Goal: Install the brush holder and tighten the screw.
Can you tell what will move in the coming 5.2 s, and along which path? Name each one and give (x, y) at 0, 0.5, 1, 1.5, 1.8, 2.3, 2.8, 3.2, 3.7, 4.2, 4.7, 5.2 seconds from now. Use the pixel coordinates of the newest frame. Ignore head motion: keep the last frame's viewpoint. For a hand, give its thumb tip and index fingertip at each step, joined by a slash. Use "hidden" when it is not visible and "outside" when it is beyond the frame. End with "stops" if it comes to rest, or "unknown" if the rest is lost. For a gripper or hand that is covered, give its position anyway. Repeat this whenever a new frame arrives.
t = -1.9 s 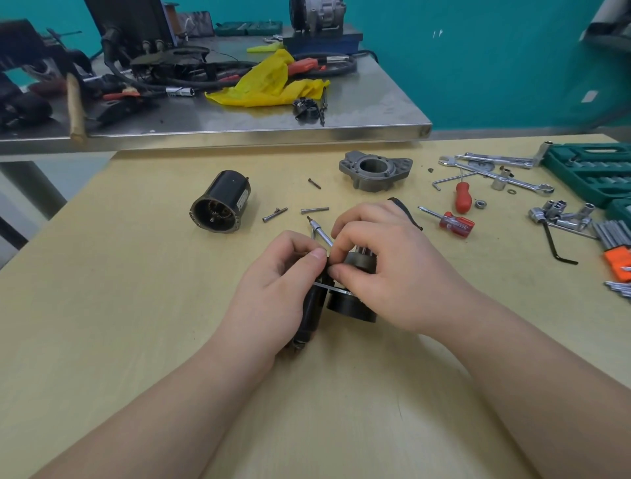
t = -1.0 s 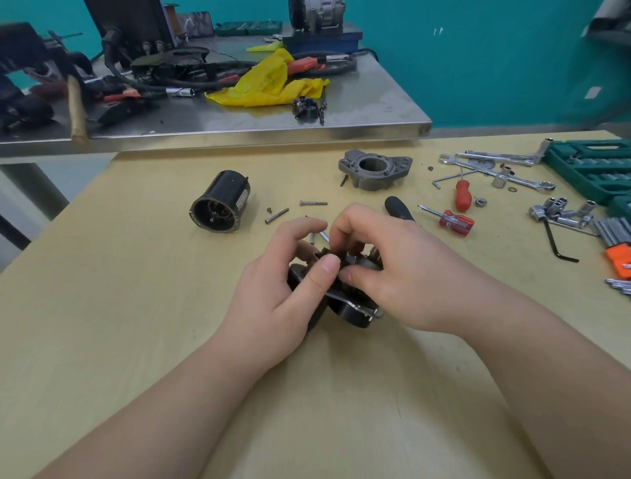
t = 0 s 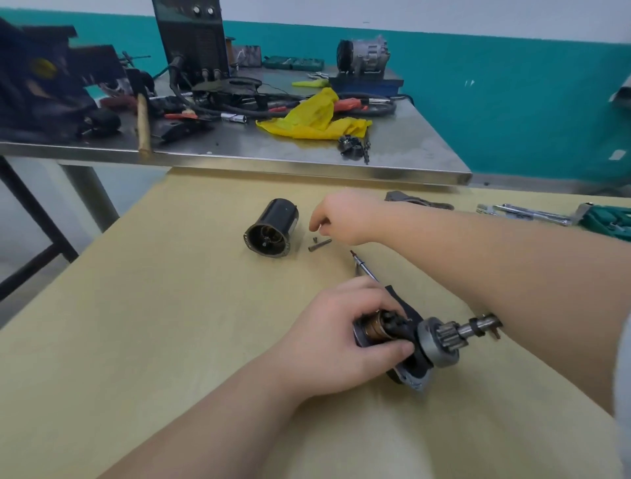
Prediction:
starter motor body with pinion shaft: (412, 341) (410, 345) (409, 353) (398, 363) (386, 380) stops
small silver screw: (315, 239) (326, 240) (340, 240) (417, 285) (407, 306) (387, 329) (378, 335) (377, 336) (377, 338) (373, 337) (372, 336) hidden
left hand: (403, 342)/(399, 320) (399, 349)/(397, 327) (400, 339)/(400, 319) (362, 263)/(381, 322) (359, 259)/(380, 329) (353, 251)/(377, 321) (356, 253)/(375, 322) (366, 256)/(376, 318) (375, 270)/(378, 325) (378, 271)/(378, 325) (378, 269)/(377, 323) (393, 290)/(383, 332)
right hand: (322, 224)/(309, 226) (324, 233)/(318, 238) (340, 231)/(341, 231) (431, 311)/(410, 286) (426, 329)/(400, 307) (387, 339)/(387, 328) (379, 344)/(380, 337) (373, 344)/(385, 329) (387, 339)/(384, 336) (386, 341)/(375, 334) (385, 342)/(379, 335) (436, 283)/(432, 278)

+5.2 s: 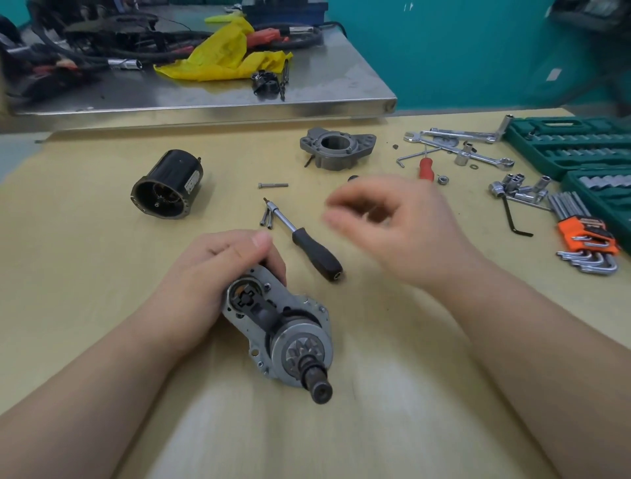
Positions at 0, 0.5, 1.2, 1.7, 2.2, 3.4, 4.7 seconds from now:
starter motor body with pinion shaft: (278, 326) (298, 317) (302, 302) (293, 282) (285, 285) (281, 287) (270, 286)
stubby screwdriver with clear red handle: (410, 198) (409, 197) (401, 215) (335, 204) (312, 245) (306, 254) (286, 264)
left hand: (269, 226)/(281, 276) (286, 263)/(281, 288) (283, 259)/(269, 279) (268, 243)/(260, 267) (266, 245)/(260, 266) (267, 247)/(261, 266) (239, 206)/(265, 261)
right hand: (329, 213)/(327, 209) (411, 199)/(419, 190) (395, 214)/(407, 223) (329, 213)/(329, 178) (313, 252)/(312, 237) (308, 260)/(300, 244) (289, 264)/(280, 219)

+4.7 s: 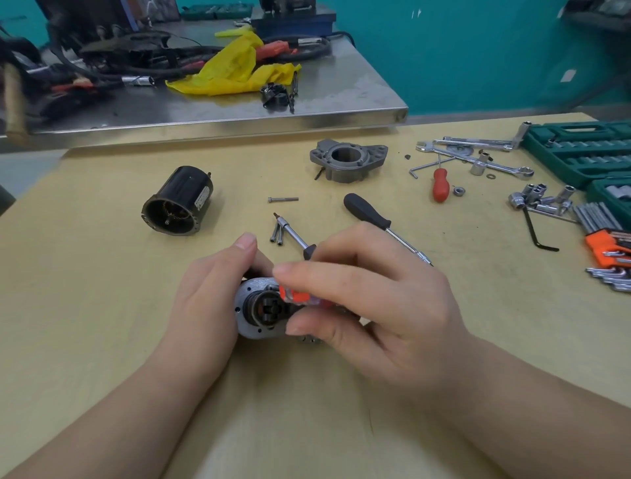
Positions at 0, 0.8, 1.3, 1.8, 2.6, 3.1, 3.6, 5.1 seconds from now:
right hand: (302, 294)/(292, 246) (313, 278)/(298, 236) (313, 278)/(295, 235) (309, 282)/(296, 237) (310, 280)/(295, 247) (314, 283)/(295, 247) (322, 277)/(297, 248) (315, 280)/(304, 243)

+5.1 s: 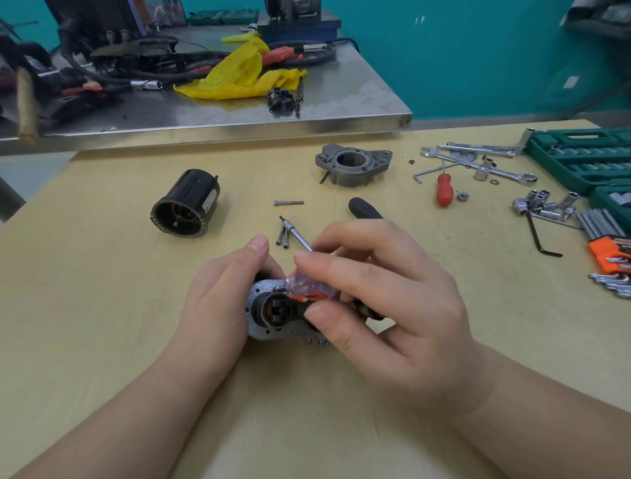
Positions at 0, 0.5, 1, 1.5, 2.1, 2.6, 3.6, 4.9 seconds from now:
right hand: (323, 282)/(313, 246) (331, 280)/(310, 249) (322, 281)/(311, 243) (322, 283)/(313, 254) (331, 284)/(314, 260) (333, 279)/(313, 248) stops

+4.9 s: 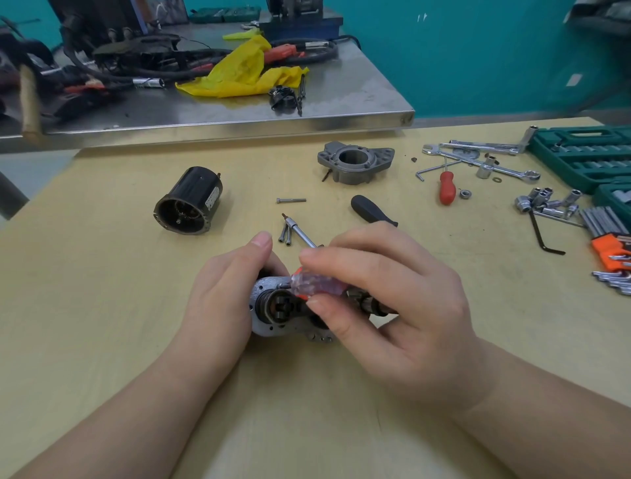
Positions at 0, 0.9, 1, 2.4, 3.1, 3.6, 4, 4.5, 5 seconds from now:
stubby screwdriver with clear red handle: (314, 284) (308, 287) (310, 285) (309, 284) (303, 288) (304, 287) (306, 284) (305, 282) (304, 275)
left hand: (265, 233)/(288, 285) (266, 234)/(287, 289) (263, 234)/(287, 288) (270, 235)/(289, 291) (270, 232)/(289, 287) (268, 234)/(289, 289) (266, 232)/(287, 286) (267, 240)/(287, 290) (287, 241)/(279, 285)
right hand: (323, 277)/(315, 244) (323, 277)/(312, 250) (333, 275)/(315, 246) (326, 274)/(314, 245) (319, 280)/(310, 250) (323, 276)/(313, 251) (321, 272)/(312, 251) (316, 271)/(317, 258) (330, 268)/(324, 248)

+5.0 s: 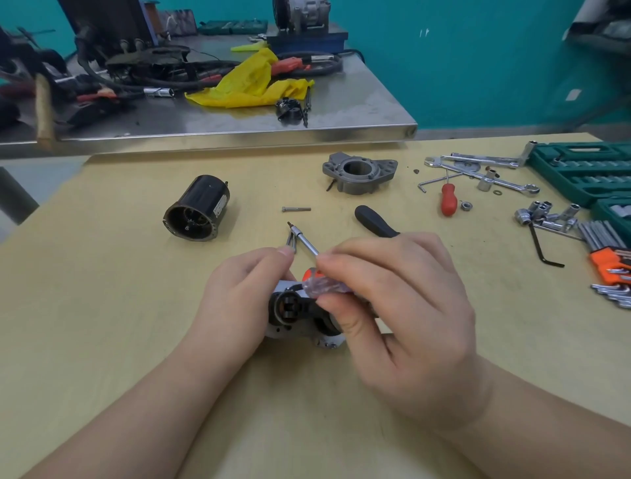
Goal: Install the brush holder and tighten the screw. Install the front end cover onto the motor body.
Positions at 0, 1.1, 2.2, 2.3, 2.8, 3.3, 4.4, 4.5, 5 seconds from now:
starter motor body with pinion shaft: (308, 314) (315, 299) (314, 302) (314, 301) (313, 301) (315, 303) (312, 302) (312, 301) (310, 292)
stubby screwdriver with clear red handle: (322, 283) (391, 213) (407, 234) (407, 234) (407, 234) (407, 234) (407, 234) (407, 234) hidden
gray cast metal front end cover: (359, 173) (359, 173) (336, 158) (335, 147) (332, 139) (284, 180) (303, 177) (307, 169) (374, 182)
short dark bolt: (331, 185) (331, 185) (331, 185) (331, 185) (331, 185) (286, 199) (272, 206) stops
left hand: (294, 249)/(285, 292) (272, 227)/(285, 274) (267, 217)/(288, 271) (267, 217)/(290, 272) (262, 219)/(288, 272) (270, 219)/(292, 271) (276, 218)/(290, 276) (274, 216)/(290, 273) (261, 220)/(285, 265)
right hand: (337, 276)/(331, 257) (391, 205)/(385, 206) (346, 158)/(346, 162) (355, 140)/(349, 147) (352, 113)/(346, 126) (298, 169)/(308, 178) (318, 166)/(326, 177) (326, 159)/(330, 169) (417, 201)/(398, 200)

